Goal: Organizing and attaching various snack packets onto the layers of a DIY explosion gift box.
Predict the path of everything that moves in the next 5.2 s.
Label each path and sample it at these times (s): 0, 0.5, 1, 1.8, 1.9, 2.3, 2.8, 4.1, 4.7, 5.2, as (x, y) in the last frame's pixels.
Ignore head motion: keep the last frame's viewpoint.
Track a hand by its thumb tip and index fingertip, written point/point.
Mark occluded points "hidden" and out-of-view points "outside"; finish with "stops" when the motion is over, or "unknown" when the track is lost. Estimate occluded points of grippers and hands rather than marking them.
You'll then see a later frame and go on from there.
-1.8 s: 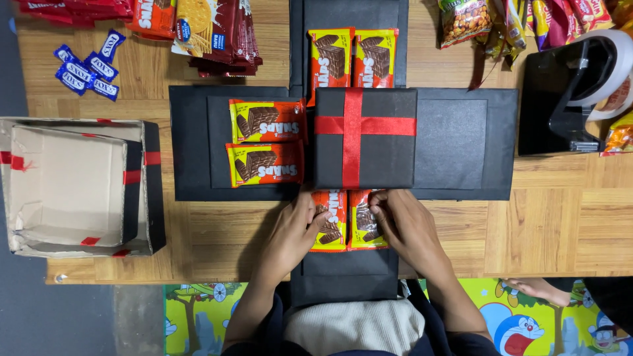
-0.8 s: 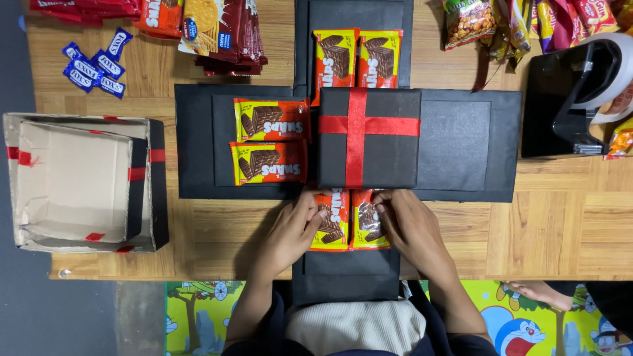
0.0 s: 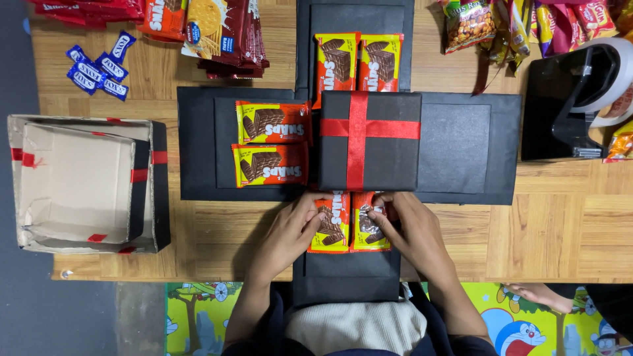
left hand: (321, 216)/(322, 214) (317, 217)/(321, 203) (324, 235)/(340, 219) (315, 229)/(321, 221) (313, 227)/(320, 220) (315, 228)/(324, 220) (313, 226)/(322, 217) (281, 185)/(286, 175) (254, 159)/(258, 124) (254, 161)/(257, 121)
right hand: (370, 217)/(378, 204) (381, 219)/(389, 202) (385, 240)/(362, 216) (391, 234)/(370, 218) (395, 233)/(375, 218) (393, 235)/(371, 219) (398, 232)/(376, 217) (408, 233)/(384, 214) (408, 228)/(385, 208) (409, 227)/(384, 206)

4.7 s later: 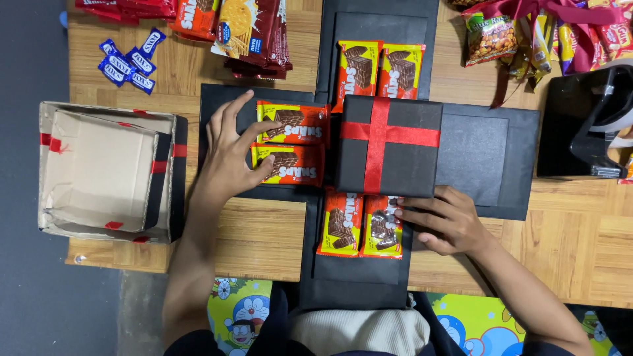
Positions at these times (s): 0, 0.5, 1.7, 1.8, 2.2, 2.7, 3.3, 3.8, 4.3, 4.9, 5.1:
left hand: (272, 159)/(279, 125) (272, 162)/(278, 123) (273, 163)/(279, 124) (273, 164)/(279, 126) (290, 142)/(304, 129) (338, 87)/(367, 67) (337, 87)/(359, 72) (333, 88)/(360, 67) (334, 85)/(351, 71) (330, 90)/(361, 79) (331, 93)/(355, 80)
right hand: (421, 236)/(399, 214) (422, 235)/(398, 213) (426, 234)/(403, 212) (426, 235)/(403, 212) (470, 170)/(456, 169) (416, 97)/(410, 77) (407, 100)/(405, 71) (405, 101)/(400, 77) (408, 102)/(408, 74) (411, 102)/(400, 80) (408, 105)/(400, 81)

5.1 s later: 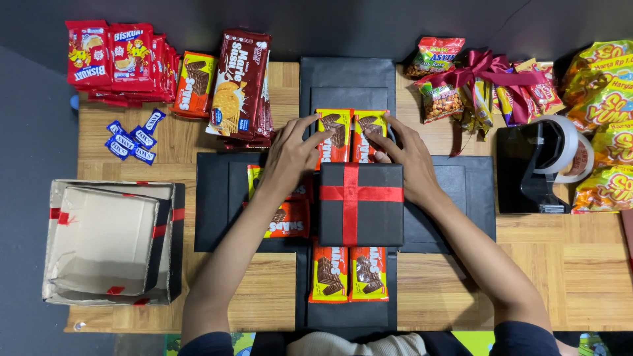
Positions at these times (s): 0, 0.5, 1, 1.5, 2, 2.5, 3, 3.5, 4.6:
left hand: (309, 145)/(328, 134) (326, 152)/(330, 126) (325, 154)/(331, 121) (323, 154)/(329, 122) (321, 153)/(331, 123) (307, 133)/(325, 119) (286, 166)/(302, 150) (290, 207)/(295, 178) (287, 217)/(287, 198)
right hand: (374, 152)/(366, 133) (370, 155)/(365, 130) (375, 151)/(366, 129) (377, 150)/(365, 131) (378, 149)/(365, 131) (377, 150)/(366, 130) (411, 154)/(395, 128) (404, 195)/(399, 175) (387, 231)/(398, 208)

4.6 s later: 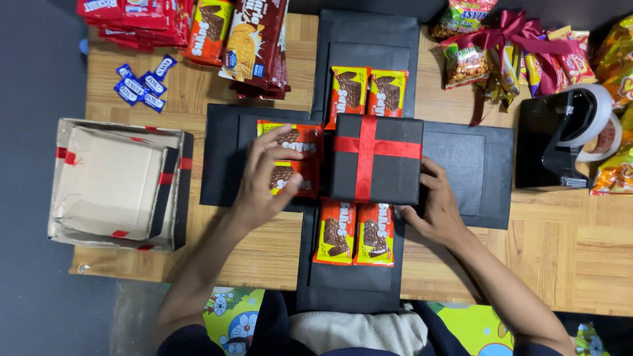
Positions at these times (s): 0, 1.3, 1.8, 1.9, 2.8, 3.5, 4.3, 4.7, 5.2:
orange and yellow Snaps wafer packet: (209, 32) (209, 32) (200, 40) (201, 38) (188, 0) (455, 207) (444, 170) stops
left hand: (300, 177)/(300, 158) (195, 53)/(205, 45) (196, 52)/(206, 48) (195, 52)/(205, 47) (175, 38)/(192, 31) (435, 220)/(446, 178) (380, 284)/(402, 267) (389, 258)/(400, 259) (385, 253)/(400, 254)
right hand: (400, 203)/(414, 180) (420, 195)/(428, 175) (418, 195)/(427, 176) (418, 195)/(427, 176) (426, 197)/(439, 180) (434, 224)/(472, 193) (441, 194)/(450, 150) (441, 195)/(444, 152) (439, 192)/(442, 149)

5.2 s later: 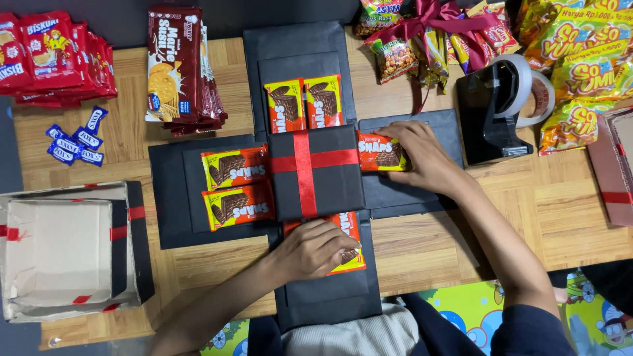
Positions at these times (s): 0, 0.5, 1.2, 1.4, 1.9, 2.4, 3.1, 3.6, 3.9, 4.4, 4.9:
orange and yellow Snaps wafer packet: (385, 153) (387, 166) (388, 186) (389, 185) (390, 188) stops
left hand: (341, 247)/(358, 244) (343, 242)/(354, 240) (341, 239)/(353, 234) (342, 240)/(353, 233) (342, 240)/(353, 233) (343, 240)/(353, 235) (253, 148)/(277, 123) (256, 151)/(278, 130) (252, 155)/(276, 129) (245, 181)/(260, 165) (243, 185)/(255, 167)
right hand: (390, 175)/(382, 133) (387, 188)/(383, 147) (390, 205)/(378, 166) (384, 186)/(373, 158) (393, 167)/(378, 154) (392, 166)/(377, 152) (361, 122)/(337, 117) (362, 122)/(337, 118) (376, 130)/(355, 116) (391, 168)/(384, 145) (392, 160)/(385, 143)

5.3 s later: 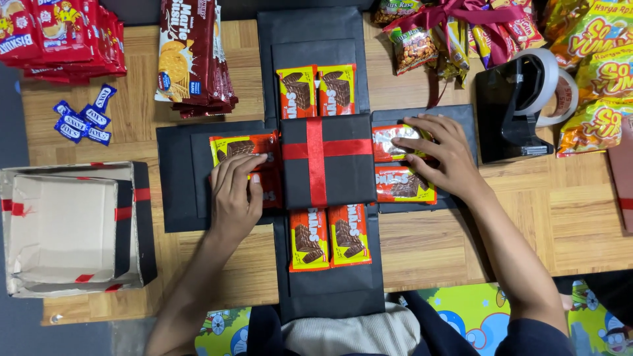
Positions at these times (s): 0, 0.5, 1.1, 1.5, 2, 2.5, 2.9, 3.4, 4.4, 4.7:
right hand: (406, 156)/(396, 141) (407, 158)/(398, 139) (387, 203)/(396, 162) (388, 197)/(391, 162) (388, 197)/(388, 155) (394, 182)/(392, 147) (390, 186)/(391, 145) (396, 184)/(394, 148) (397, 179)/(393, 148) (400, 176)/(396, 148)

